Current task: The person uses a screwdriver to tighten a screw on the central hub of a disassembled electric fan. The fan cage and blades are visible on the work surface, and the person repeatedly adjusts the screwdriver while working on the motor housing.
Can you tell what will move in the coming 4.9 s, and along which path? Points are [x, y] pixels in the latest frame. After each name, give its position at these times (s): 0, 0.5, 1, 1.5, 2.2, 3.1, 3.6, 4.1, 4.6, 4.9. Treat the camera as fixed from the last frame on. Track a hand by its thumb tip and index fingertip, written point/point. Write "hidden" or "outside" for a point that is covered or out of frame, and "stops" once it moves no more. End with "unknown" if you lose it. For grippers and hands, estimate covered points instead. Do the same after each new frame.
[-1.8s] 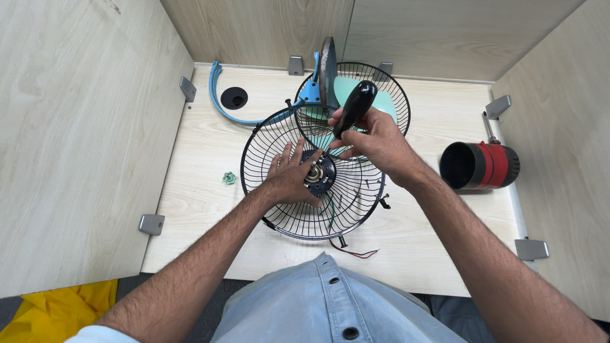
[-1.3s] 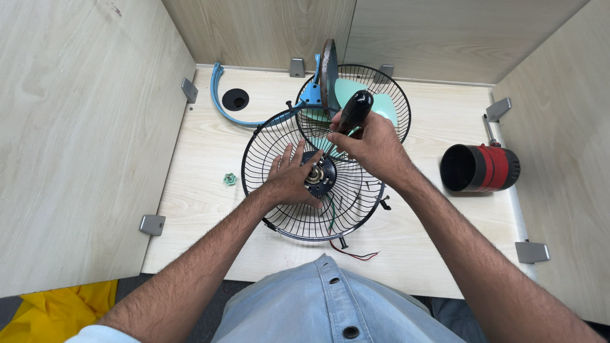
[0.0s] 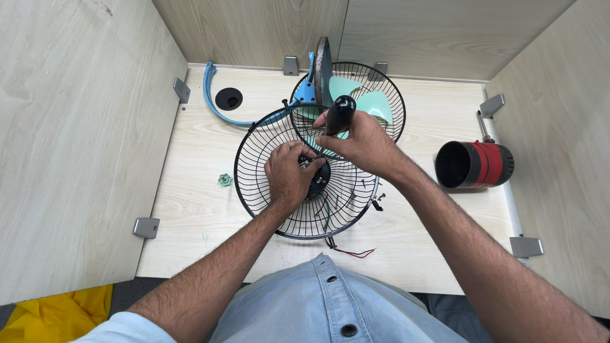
black-handled screwdriver: [335, 122] [333, 114] [325, 113] [321, 111] [329, 115] stops
left hand: [324, 164]/[311, 159] [324, 172]/[312, 156] [325, 160]/[312, 146] [319, 149]/[316, 144] [320, 146]/[319, 139] [320, 144]/[322, 140] [320, 144]/[319, 141] [323, 144]/[318, 144] [323, 149]/[318, 145] [321, 145]/[314, 145]
right hand: [318, 141]/[322, 128] [324, 139]/[339, 128] [318, 138]/[327, 124] [323, 131]/[320, 118] [319, 136]/[321, 121] [321, 133]/[325, 123] [326, 134]/[324, 123] [322, 138]/[326, 125] [322, 139]/[326, 127] [321, 139]/[321, 124]

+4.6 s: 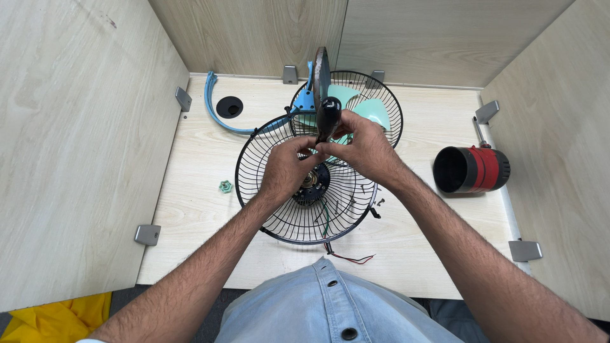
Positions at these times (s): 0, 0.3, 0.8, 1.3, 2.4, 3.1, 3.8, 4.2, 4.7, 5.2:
left hand: [323, 156]/[318, 152] [321, 152]/[314, 152] [325, 154]/[316, 153] [320, 152]/[319, 148] [316, 180]/[315, 167] [318, 172]/[310, 170] stops

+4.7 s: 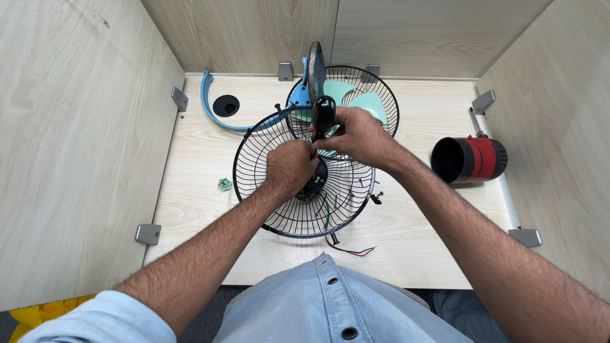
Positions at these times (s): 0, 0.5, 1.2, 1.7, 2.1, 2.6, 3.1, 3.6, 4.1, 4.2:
black-handled screwdriver: [321, 124] [316, 122] [319, 121] [321, 123] [324, 123] [319, 126] [319, 119] [329, 116] stops
left hand: [315, 163]/[306, 161] [316, 164]/[307, 162] [316, 163]/[309, 162] [316, 163]/[308, 161] [317, 165]/[306, 164] [315, 163]/[308, 160] [318, 160]/[314, 157] [321, 152]/[318, 151] [324, 146]/[317, 145] [323, 145]/[315, 147]
right hand: [317, 146]/[319, 134] [317, 142]/[315, 128] [315, 144]/[314, 130] [316, 144]/[314, 132] [317, 146]/[328, 130] [316, 147]/[318, 136] [317, 141]/[317, 129] [317, 140]/[320, 124] [318, 137]/[331, 127] [317, 138]/[330, 128]

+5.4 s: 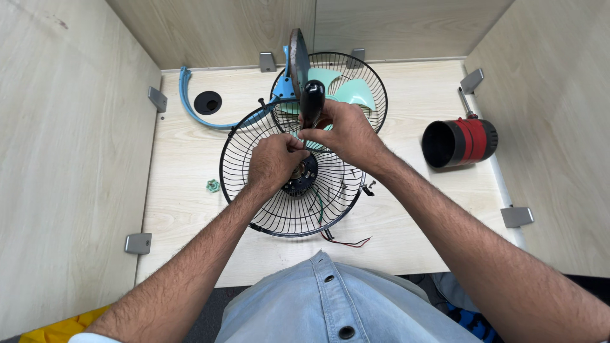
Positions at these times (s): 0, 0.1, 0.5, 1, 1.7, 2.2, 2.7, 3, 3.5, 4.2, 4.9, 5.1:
left hand: [307, 155]/[299, 154] [305, 157]/[298, 159] [300, 158]/[297, 157] [311, 145]/[301, 148] [310, 147]/[303, 146] [308, 147]/[307, 145] [305, 157]/[302, 155] [308, 151]/[302, 147] [305, 148]/[304, 157] [305, 151]/[304, 147] [311, 146]/[308, 151] [311, 148]/[312, 153]

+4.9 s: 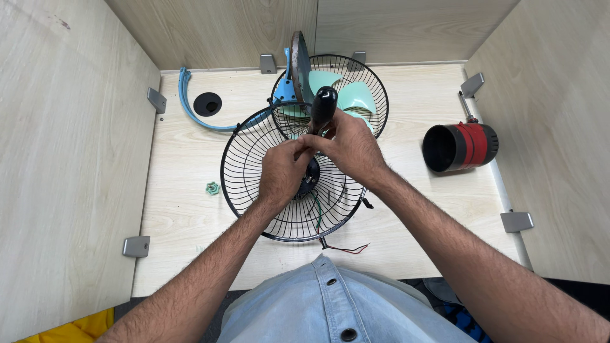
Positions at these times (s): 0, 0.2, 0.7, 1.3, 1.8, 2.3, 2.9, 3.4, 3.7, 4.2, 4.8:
left hand: [312, 148]/[308, 152] [312, 149]/[312, 154] [310, 151]/[308, 155] [313, 158]/[307, 166] [312, 153]/[315, 153] [313, 158]/[307, 156] stops
right hand: [307, 141]/[317, 132] [311, 135]/[310, 122] [309, 137]/[308, 123] [300, 142]/[301, 131] [304, 143]/[299, 129] [307, 141]/[315, 132] [307, 138]/[313, 127] [306, 137]/[317, 123] [311, 136]/[308, 125] [308, 141]/[306, 126] [304, 140]/[301, 126]

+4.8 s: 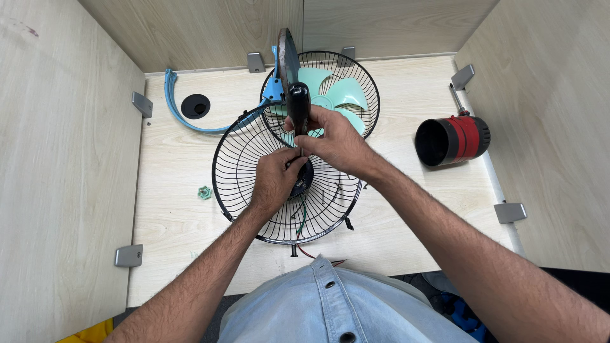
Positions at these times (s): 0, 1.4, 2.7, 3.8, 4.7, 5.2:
black-handled screwdriver: [299, 115] [302, 119] [307, 120] [288, 121] [307, 117] [310, 121]
right hand: [295, 141]/[292, 127] [297, 145]/[303, 132] [295, 144]/[307, 129] [295, 143]/[294, 130] [290, 143]/[306, 132] [309, 146]/[304, 137]

